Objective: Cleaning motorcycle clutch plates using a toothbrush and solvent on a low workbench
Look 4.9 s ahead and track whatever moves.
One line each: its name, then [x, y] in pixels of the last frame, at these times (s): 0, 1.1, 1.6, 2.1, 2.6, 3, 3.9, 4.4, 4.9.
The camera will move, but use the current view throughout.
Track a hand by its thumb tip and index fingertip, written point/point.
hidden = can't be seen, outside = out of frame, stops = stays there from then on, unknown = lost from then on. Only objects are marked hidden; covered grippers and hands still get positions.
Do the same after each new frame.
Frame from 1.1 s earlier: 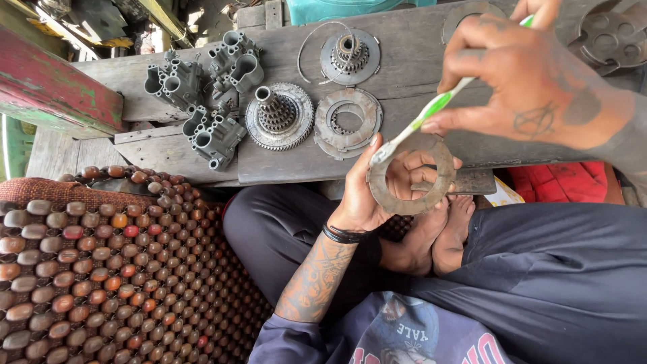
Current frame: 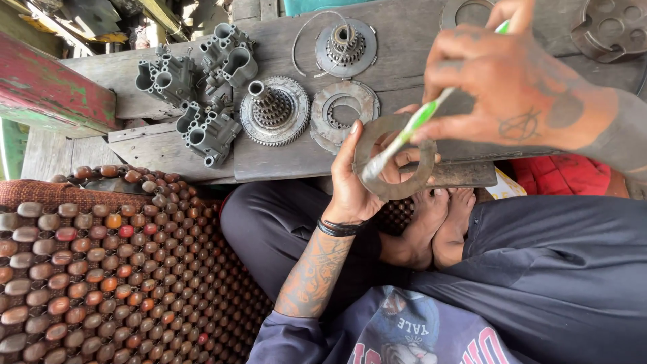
green and white toothbrush: [433, 106] [442, 102] [442, 108] [459, 72] [467, 87] [545, 35] [607, 86] [570, 155] [581, 145]
metal ring clutch plate: [394, 157] [346, 143] [351, 145] [358, 147] [381, 151] [419, 138] [473, 140] [471, 167] [490, 169]
left hand: [358, 124]/[413, 110] [302, 120]/[356, 89] [301, 123]/[364, 98] [311, 123]/[379, 102] [338, 119]/[409, 109] [426, 160]/[428, 107] [465, 184]/[461, 99] [445, 216]/[464, 132] [486, 220]/[475, 132]
right hand: [414, 152]/[439, 117] [424, 135]/[448, 102] [429, 133]/[455, 102] [448, 106]/[473, 73] [455, 118]/[478, 92] [525, 60]/[560, 36] [593, 115]/[594, 93] [567, 173]/[570, 148] [562, 157]/[576, 142]

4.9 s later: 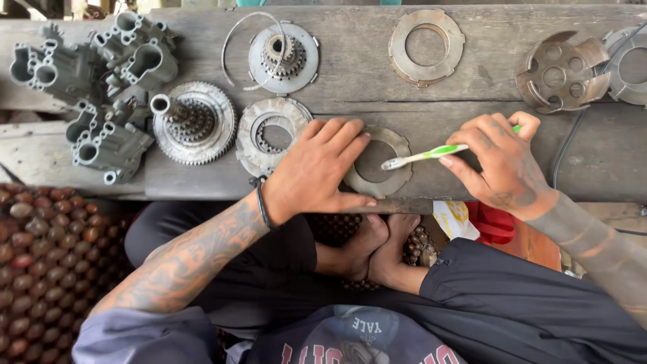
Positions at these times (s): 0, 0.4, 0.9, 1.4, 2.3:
green and white toothbrush: [451, 149] [440, 147] [452, 152] [460, 161] [456, 171]
metal ring clutch plate: [377, 162] [384, 157] [392, 150] [394, 161] [388, 169]
left hand: [375, 203]/[366, 133] [384, 199]/[380, 132] [405, 192]/[391, 116] [411, 196]/[391, 127] [412, 199]/[384, 134]
right hand: [439, 158]/[448, 146] [436, 152]/[449, 143] [444, 157]/[463, 152] [445, 167]/[460, 161] [444, 177]/[459, 173]

